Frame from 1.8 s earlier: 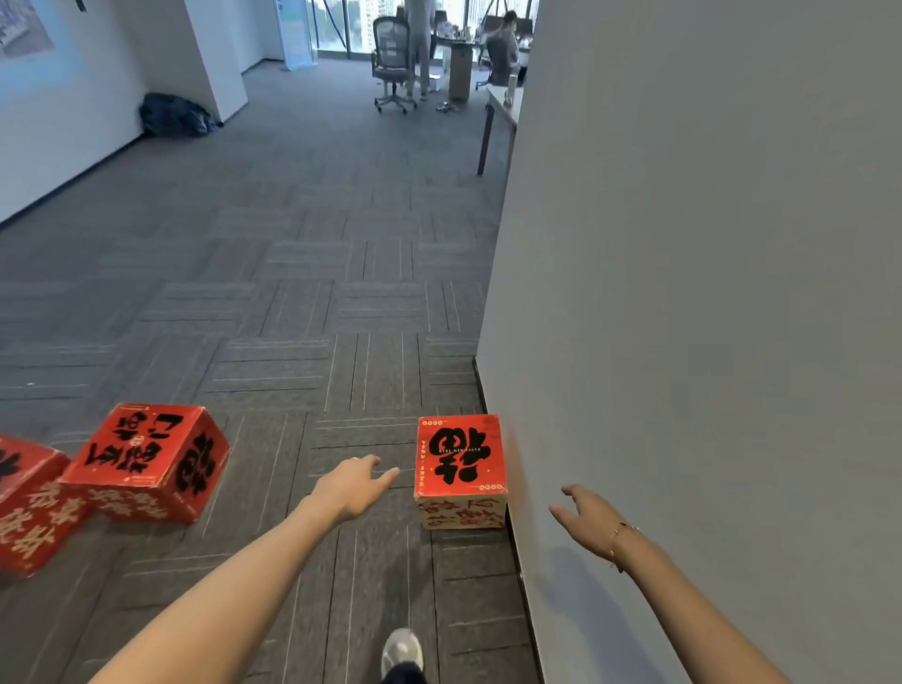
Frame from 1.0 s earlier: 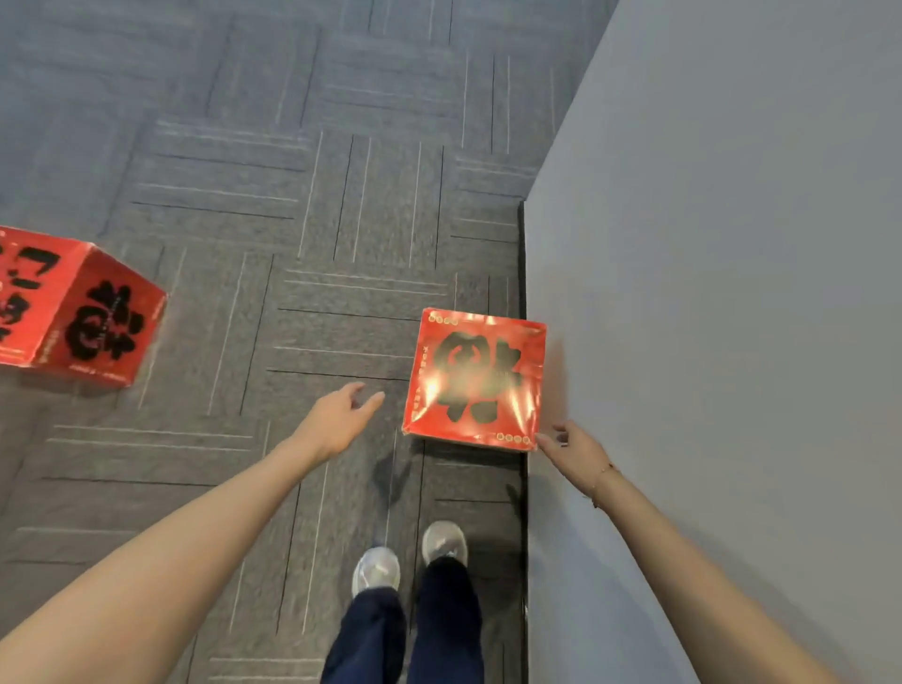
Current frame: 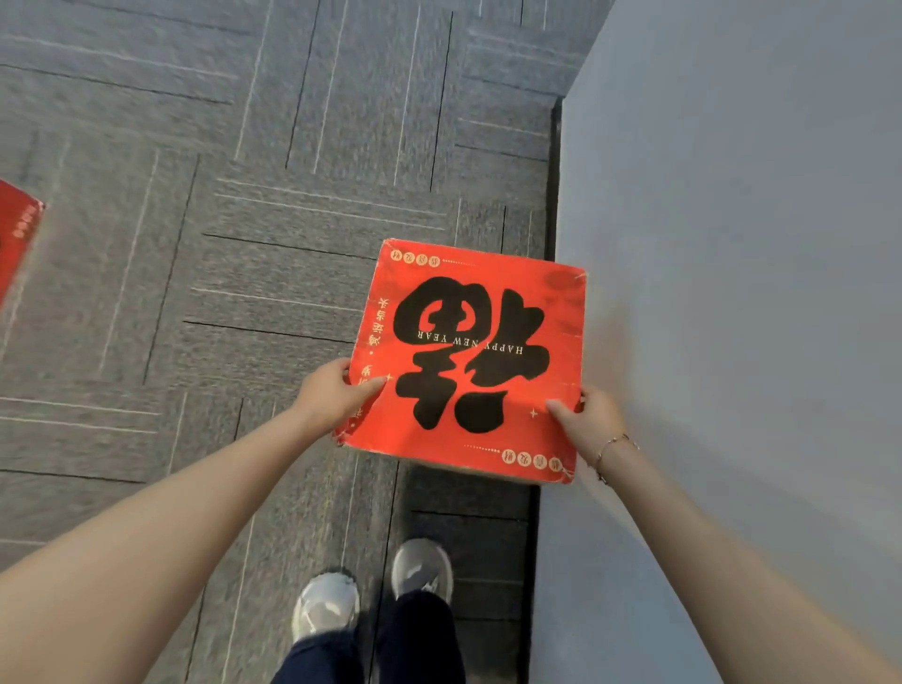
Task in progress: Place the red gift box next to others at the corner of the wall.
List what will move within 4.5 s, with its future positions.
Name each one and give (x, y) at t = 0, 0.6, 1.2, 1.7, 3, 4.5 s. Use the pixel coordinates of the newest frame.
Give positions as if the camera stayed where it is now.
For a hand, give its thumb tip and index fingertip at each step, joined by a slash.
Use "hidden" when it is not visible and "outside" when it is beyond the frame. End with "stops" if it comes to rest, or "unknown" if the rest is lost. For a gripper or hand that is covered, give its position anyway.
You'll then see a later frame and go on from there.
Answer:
red and cream gift box with a large black character: (467, 360) (197, 177) hidden hidden hidden hidden
left hand: (386, 377)/(371, 376) outside unknown
right hand: (547, 398)/(552, 394) (277, 13)/(344, 56) unknown

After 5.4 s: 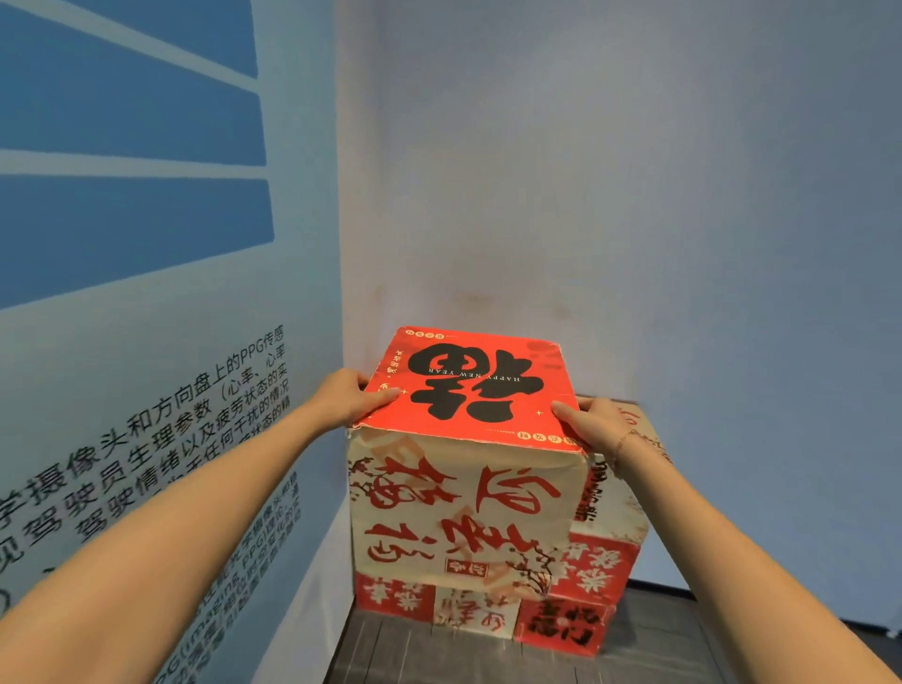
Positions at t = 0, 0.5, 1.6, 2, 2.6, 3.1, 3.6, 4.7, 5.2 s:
red and cream gift box with a large black character: (468, 454) (447, 372) (415, 328) (411, 327) stops
left hand: (401, 388)/(384, 408) (399, 343)/(390, 353) (385, 309)/(379, 302) (384, 310)/(381, 312) (386, 313)/(382, 311) (386, 315)/(381, 313) (386, 316)/(379, 312) (385, 316)/(380, 312) (390, 315)/(388, 312)
right hand: (555, 403)/(552, 415) (503, 346)/(505, 354) (458, 320)/(456, 324) (454, 318)/(453, 325) (451, 320)/(451, 326) (450, 320)/(453, 328) (447, 316)/(460, 312) stops

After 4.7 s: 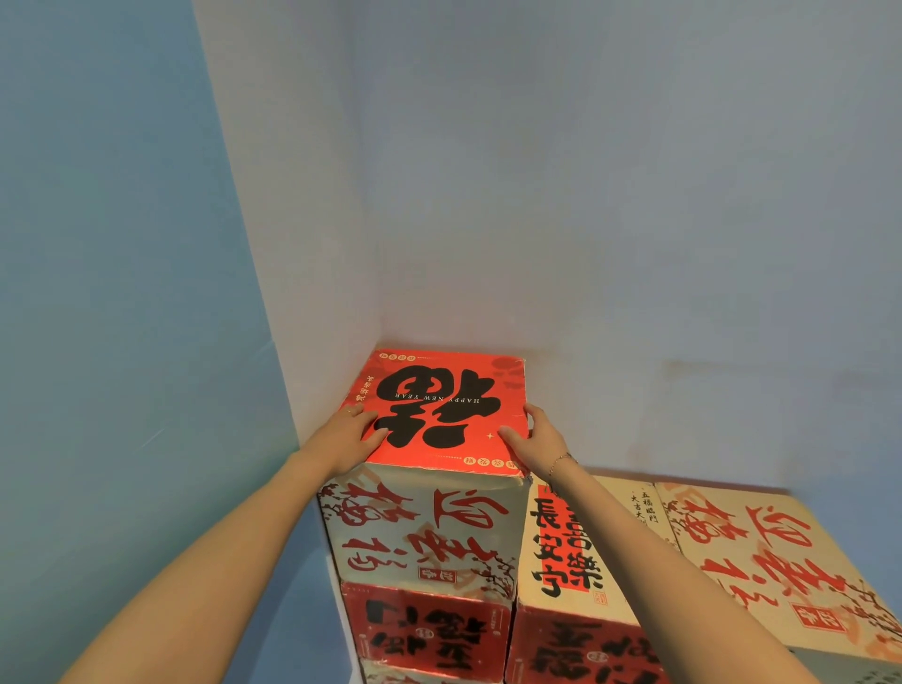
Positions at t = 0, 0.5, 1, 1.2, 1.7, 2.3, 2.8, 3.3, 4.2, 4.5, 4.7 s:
left hand: (387, 427)/(378, 410) (396, 427)/(393, 411) (558, 434)/(554, 412) (696, 478)/(689, 448) outside unknown
right hand: (499, 424)/(520, 405) (508, 429)/(528, 411) (666, 489)/(677, 461) (838, 574)/(844, 539) unknown

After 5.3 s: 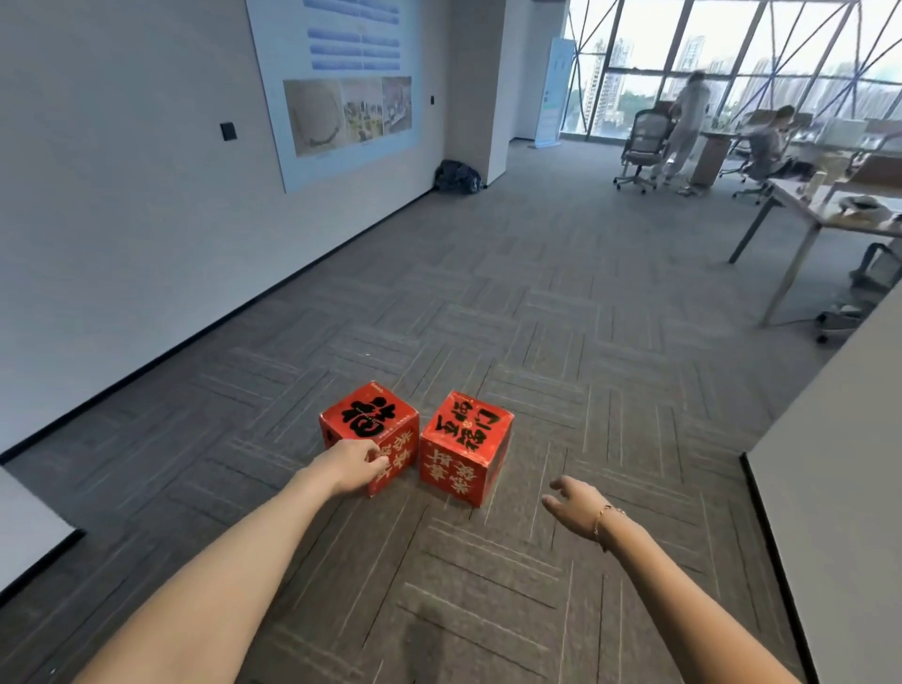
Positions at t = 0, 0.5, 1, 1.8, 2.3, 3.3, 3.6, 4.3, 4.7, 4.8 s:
red gift box with black and gold calligraphy: (467, 447) (467, 447) (467, 447) (467, 447) (467, 442) (422, 335) (360, 315) (57, 436) outside outside
left hand: (389, 458)/(382, 453) (405, 368)/(399, 369) (421, 342)/(414, 347) (435, 417)/(427, 416) (445, 415)/(440, 418) (390, 313)/(379, 315) (325, 291)/(311, 295) outside outside outside
right hand: (542, 495)/(553, 484) (512, 397)/(520, 400) (501, 379)/(509, 386) (493, 441)/(502, 448) (491, 440)/(492, 445) (456, 305)/(456, 308) (401, 276)/(402, 282) (86, 333)/(97, 345) outside outside

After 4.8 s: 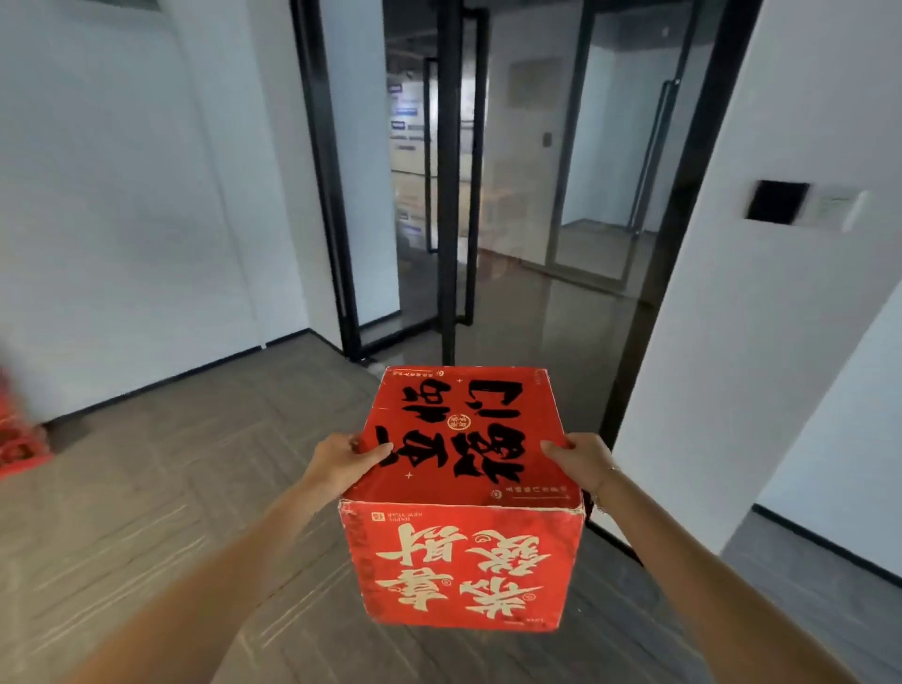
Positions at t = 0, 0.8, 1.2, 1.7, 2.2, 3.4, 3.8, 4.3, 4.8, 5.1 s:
red gift box with black and gold calligraphy: (462, 496) (164, 395) outside outside outside outside outside outside outside outside
left hand: (393, 442)/(387, 446) (74, 387)/(65, 398) outside outside outside outside outside outside outside outside
right hand: (542, 439)/(542, 458) (213, 339)/(217, 347) (63, 334)/(66, 342) outside outside outside outside outside outside outside

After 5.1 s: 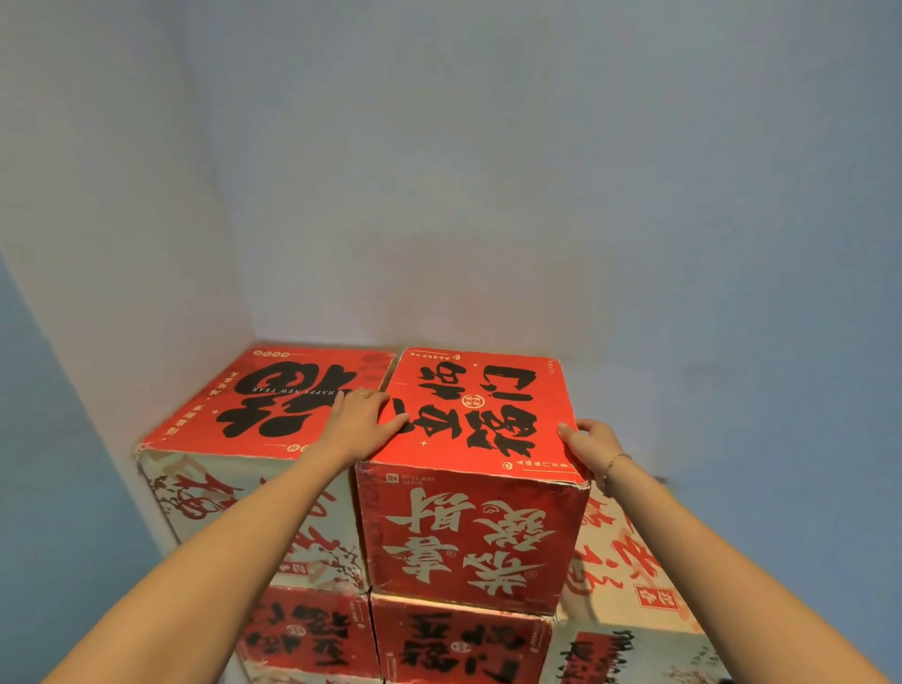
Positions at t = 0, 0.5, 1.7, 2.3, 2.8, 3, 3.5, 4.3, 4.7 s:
red gift box with black and gold calligraphy: (472, 472) (466, 471) (467, 477) (470, 480) (468, 488) (467, 497) (467, 497) hidden hidden
left hand: (407, 412)/(389, 398) (402, 417)/(385, 400) (404, 422)/(388, 400) (407, 420)/(389, 399) (418, 418)/(398, 412) (468, 427)/(452, 416) (797, 563)/(758, 520) unknown
right hand: (558, 424)/(556, 430) (550, 422)/(551, 427) (554, 426)/(561, 430) (554, 429)/(558, 445) (574, 444)/(594, 433) (621, 459)/(637, 447) outside unknown

